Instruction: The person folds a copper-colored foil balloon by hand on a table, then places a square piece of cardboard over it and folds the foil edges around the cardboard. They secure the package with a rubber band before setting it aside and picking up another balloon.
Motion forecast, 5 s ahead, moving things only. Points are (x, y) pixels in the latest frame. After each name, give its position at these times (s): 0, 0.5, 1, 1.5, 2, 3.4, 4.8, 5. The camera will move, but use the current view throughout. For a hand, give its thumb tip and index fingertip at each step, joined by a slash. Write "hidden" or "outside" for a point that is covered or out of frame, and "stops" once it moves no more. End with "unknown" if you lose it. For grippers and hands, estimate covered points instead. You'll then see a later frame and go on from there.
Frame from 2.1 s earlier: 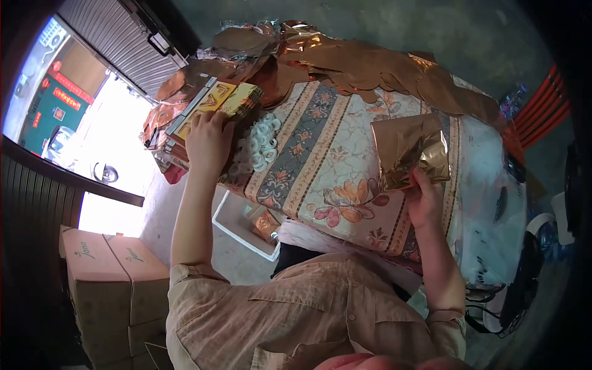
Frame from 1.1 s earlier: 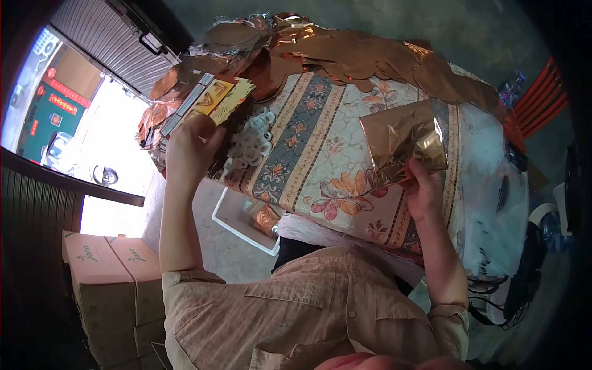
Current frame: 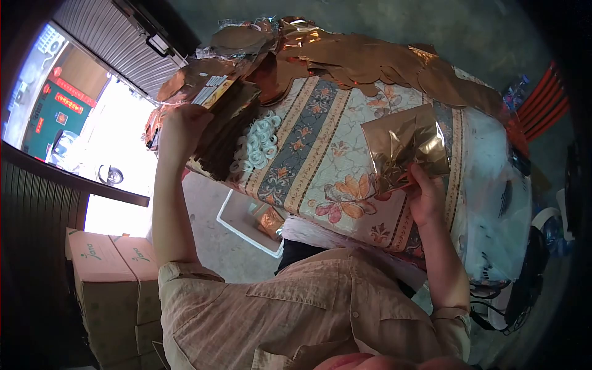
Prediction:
copper foil balloon: (405, 146) (405, 146) (464, 130) (457, 158) (452, 162) (357, 178) (368, 176) (367, 176)
square cardboard with yellow printed front: (209, 96) (202, 98) (313, 149) (341, 151) stops
left hand: (208, 116)/(204, 114) (204, 113)/(199, 117) (264, 114)/(251, 113) (293, 157)/(285, 156) (303, 159)/(300, 154) (301, 167)/(304, 156) (353, 192)/(359, 170) (351, 193)/(359, 168)
right hand: (414, 166)/(414, 155) (413, 165)/(414, 155) (463, 156)/(460, 146) (463, 183)/(459, 175) (457, 187)/(457, 175) (373, 179)/(369, 170) (376, 212)/(388, 156) (375, 215)/(392, 155)

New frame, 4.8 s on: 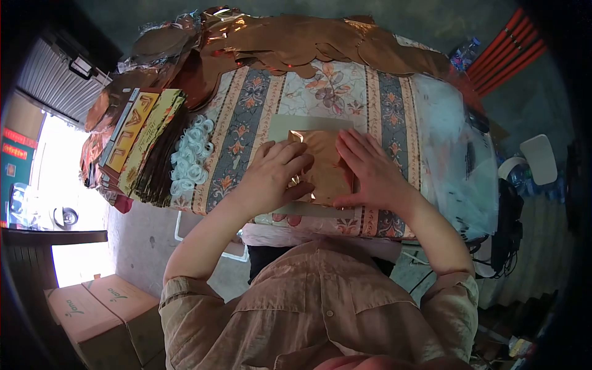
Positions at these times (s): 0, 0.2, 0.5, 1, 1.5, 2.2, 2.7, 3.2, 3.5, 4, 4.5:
left hand: (308, 188)/(309, 162) (306, 188)/(309, 160) (300, 193)/(308, 158) (295, 198)/(308, 161) (322, 210)/(330, 195) (325, 206)/(328, 200) (320, 209)/(340, 202) (325, 211)/(336, 201) (329, 209)/(332, 202) (327, 210)/(336, 200) (336, 207)/(340, 199)
right hand: (337, 202)/(339, 141) (337, 205)/(342, 139) (339, 207)/(344, 141) (343, 211)/(342, 140) (347, 213)/(342, 139) stops

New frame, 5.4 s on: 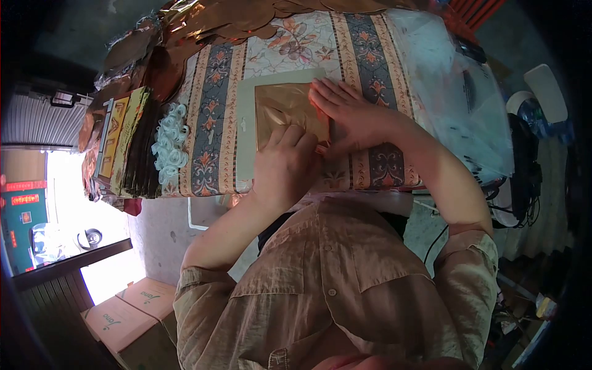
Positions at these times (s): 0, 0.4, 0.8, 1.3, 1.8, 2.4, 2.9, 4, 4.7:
left hand: (313, 156)/(312, 149) (315, 155)/(313, 147) (313, 155)/(309, 148) (306, 160)/(310, 145) (299, 160)/(307, 141) (292, 153)/(305, 141) (295, 147)/(298, 137) (285, 169)/(309, 149) (305, 157)/(304, 153)
right hand: (328, 162)/(314, 89) (323, 156)/(312, 90) (323, 153)/(313, 90) (322, 156)/(313, 90) (325, 156)/(313, 89) (330, 150)/(314, 86) (328, 163)/(325, 158) (326, 157)/(328, 155) (327, 159)/(327, 153)

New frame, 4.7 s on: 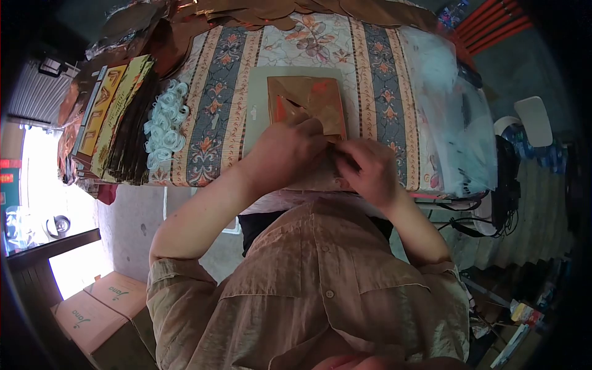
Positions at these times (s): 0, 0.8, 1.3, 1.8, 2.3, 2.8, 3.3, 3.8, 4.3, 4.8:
left hand: (319, 155)/(318, 150) (318, 153)/(317, 148) (320, 157)/(326, 143) (319, 152)/(323, 141) (319, 159)/(325, 149) (317, 164)/(329, 147) (312, 169)/(325, 150) (311, 168)/(325, 148) (291, 146)/(300, 115) (294, 151)/(299, 108)
right hand: (340, 159)/(343, 153) (336, 177)/(336, 155) (334, 179)/(340, 164) (333, 180)/(340, 164) (334, 181)/(340, 164) (344, 191)/(345, 159) (354, 178)/(355, 157) (352, 172)/(347, 153) (353, 174)/(348, 153) (336, 146)/(338, 95)

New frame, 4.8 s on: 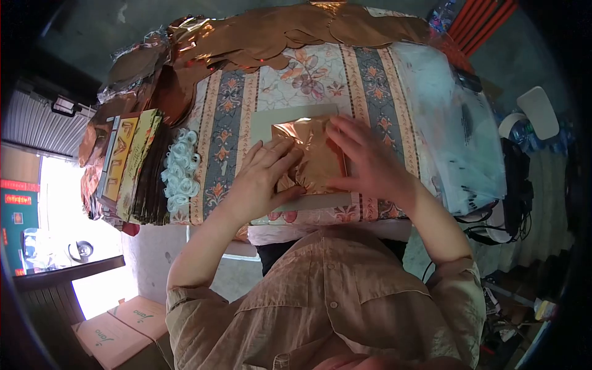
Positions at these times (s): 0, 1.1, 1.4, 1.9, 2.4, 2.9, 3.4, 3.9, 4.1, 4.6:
copper foil balloon: (310, 155) (305, 156) (305, 157) (313, 156) (336, 159) (331, 146) (331, 150) (330, 150) (330, 151) (334, 156)
left hand: (296, 190)/(297, 151) (276, 184)/(280, 142) (278, 193)/(279, 145) (282, 197)/(285, 145) (307, 195)/(313, 144) (359, 198)/(363, 183) (363, 194)/(361, 191) (352, 204)/(357, 197) (348, 208)/(355, 199) (348, 215)/(363, 196)
right hand: (334, 183)/(332, 134) (333, 196)/(325, 119) (335, 195)/(325, 119) (366, 125)/(358, 105) (346, 152)/(345, 121) (345, 152)/(344, 121) (343, 153)/(345, 122) (344, 153)/(344, 122) (344, 153)/(344, 122) (346, 152)/(347, 118)

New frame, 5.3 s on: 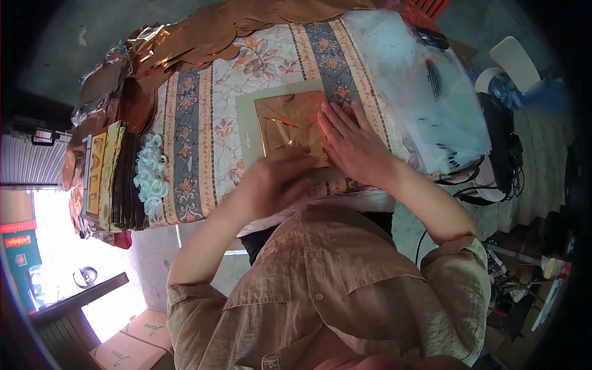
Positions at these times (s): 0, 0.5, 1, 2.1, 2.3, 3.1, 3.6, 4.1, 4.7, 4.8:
copper foil balloon: (294, 129) (300, 132) (301, 130) (310, 96) (303, 105) (292, 142) (286, 104) (278, 98) (281, 112) (280, 114)
left hand: (304, 185)/(314, 164) (289, 168)/(288, 128) (284, 168)/(292, 131) (261, 84)/(266, 74) (262, 91)/(269, 90) (272, 101)/(274, 84) (235, 111)/(249, 116) (231, 97)/(240, 106) (245, 118)/(240, 121) (243, 122)/(238, 124)
right hand: (327, 146)/(324, 114) (331, 144)/(323, 112) (338, 170)/(335, 149) (347, 66)/(338, 67) (347, 76)/(338, 76) (303, 113)/(307, 113) (324, 95)/(318, 97) (314, 89)/(310, 92) (319, 104)/(309, 98) (320, 96)/(310, 91)

